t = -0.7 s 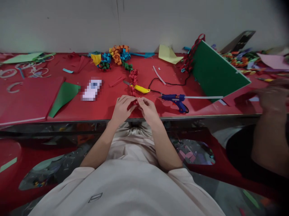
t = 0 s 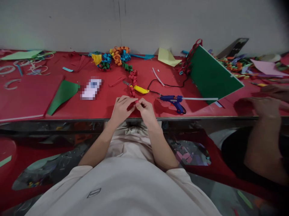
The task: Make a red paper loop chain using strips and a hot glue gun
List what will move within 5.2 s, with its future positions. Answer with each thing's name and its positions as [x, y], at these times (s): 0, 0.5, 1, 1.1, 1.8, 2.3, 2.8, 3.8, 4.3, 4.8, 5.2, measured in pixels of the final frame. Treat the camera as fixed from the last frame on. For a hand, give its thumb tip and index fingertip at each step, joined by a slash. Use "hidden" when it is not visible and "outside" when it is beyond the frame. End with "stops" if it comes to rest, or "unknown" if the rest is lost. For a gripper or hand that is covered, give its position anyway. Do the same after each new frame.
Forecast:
red paper loop chain: [133, 86] [133, 84] [134, 83] [133, 83] [135, 79] [133, 79] [130, 78] [133, 85] stops
red paper strip: hidden hidden hidden hidden hidden hidden hidden [117, 80] [137, 108] [133, 107] [139, 107]
left hand: [136, 105]/[137, 100] [136, 105]/[136, 99] [136, 104]/[136, 99] [136, 104]/[136, 99] [135, 102]/[136, 98] [135, 104]/[136, 100] [131, 100]/[132, 92] [115, 79]/[117, 78] [130, 111]/[130, 111] [131, 109]/[130, 106] [135, 108]/[134, 110]
right hand: [134, 102]/[136, 107] [139, 100]/[137, 105] [137, 101]/[136, 103] [136, 101]/[136, 104] [135, 95]/[136, 103] [136, 97]/[138, 105] [137, 97]/[138, 105] [143, 98]/[146, 92] [145, 101]/[143, 102] [143, 99]/[144, 107] [147, 101]/[146, 109]

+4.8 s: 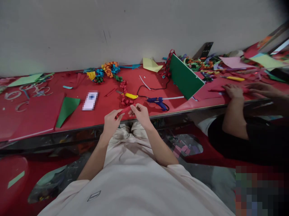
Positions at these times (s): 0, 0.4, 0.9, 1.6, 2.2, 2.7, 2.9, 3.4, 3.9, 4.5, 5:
red paper strip: [125, 111] [130, 111] [125, 114] [125, 114] [123, 116] [124, 117] [124, 116] [123, 119] [128, 122] [128, 122] [125, 121]
left hand: [124, 113]/[123, 111] [126, 112]/[127, 113] [124, 116]/[124, 117] [120, 116]/[122, 113] [123, 118]/[124, 119] [122, 119]/[125, 118] [123, 119]/[125, 116] [121, 121]/[124, 118] [125, 132]/[130, 132] [122, 125]/[128, 122] [124, 120]/[126, 118]
right hand: [131, 105]/[133, 111] [135, 106]/[135, 111] [127, 111]/[127, 114] [129, 113]/[129, 114] [126, 115]/[124, 114] [126, 116]/[126, 117] [127, 115]/[126, 116] [125, 123]/[122, 118] [129, 114]/[129, 111] [130, 121]/[132, 120] [125, 123]/[124, 122]

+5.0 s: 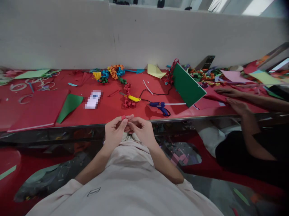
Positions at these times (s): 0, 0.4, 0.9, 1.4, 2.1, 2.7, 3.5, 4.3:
red paper strip: [128, 122] [131, 125] [134, 121] [140, 119] [142, 109] [133, 107] [131, 108] [129, 107]
left hand: [127, 120]/[129, 119] [129, 126]/[131, 131] [134, 123]/[136, 120] [135, 118]/[135, 117] [137, 105]/[138, 103] [130, 109]/[129, 104] stops
right hand: [128, 123]/[127, 123] [133, 124]/[130, 121] [136, 126]/[133, 127] [139, 123]/[141, 118] [146, 111]/[146, 110] [137, 108]/[138, 107] [133, 109]/[133, 107] [135, 108]/[130, 107]

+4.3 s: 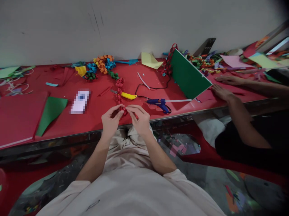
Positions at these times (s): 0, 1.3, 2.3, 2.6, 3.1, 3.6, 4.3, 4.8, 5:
blue hot glue gun: [159, 103] [142, 112] [138, 113] [137, 113] [138, 113] stops
left hand: [124, 111]/[121, 105] [119, 113]/[117, 109] [121, 114]/[118, 109] stops
right hand: [130, 111]/[125, 110] [140, 117]/[145, 117] [137, 118]/[141, 117] [137, 118]/[141, 117] stops

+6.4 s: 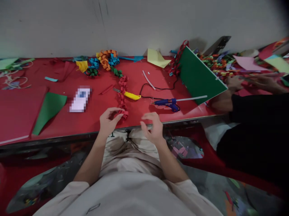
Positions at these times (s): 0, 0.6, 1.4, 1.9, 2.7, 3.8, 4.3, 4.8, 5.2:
red paper loop chain: [122, 92] [119, 92] [120, 91] [123, 90] [123, 91] [122, 93] [122, 93] [121, 98] [121, 98]
red paper strip: [125, 113] [120, 112] [124, 112] [125, 109] [126, 110] [128, 114] [128, 114] [130, 112] [131, 112]
left hand: [122, 114]/[120, 110] [119, 115]/[118, 111] [121, 115]/[124, 111] [124, 112]/[120, 107] [124, 113]/[121, 108] [127, 117]/[127, 111] [127, 117]/[126, 113] [108, 110]/[114, 111] [116, 112]/[116, 112]
right hand: [141, 123]/[143, 119] [122, 115]/[124, 110] [125, 114]/[126, 111] [127, 113]/[127, 111] [128, 112]/[128, 113] [125, 116]/[131, 119] [126, 116]/[127, 117] [132, 109]/[132, 113] [133, 109]/[134, 113]

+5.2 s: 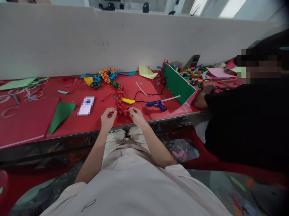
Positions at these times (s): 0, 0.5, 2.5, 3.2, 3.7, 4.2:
red paper loop chain: [120, 101] [120, 101] [121, 90] stops
red paper strip: [107, 97] [107, 97] [109, 95] [105, 95] [117, 109] [124, 121]
left hand: [116, 112]/[116, 112] [117, 111]/[117, 111] [108, 98]/[104, 97] [105, 93]/[105, 94] [114, 107]/[115, 107] [124, 128]/[125, 129]
right hand: [129, 108]/[130, 113] [129, 109]/[128, 111] [128, 107]/[126, 107] [128, 102]/[126, 102] [128, 109]/[127, 107] [124, 111]/[125, 114]

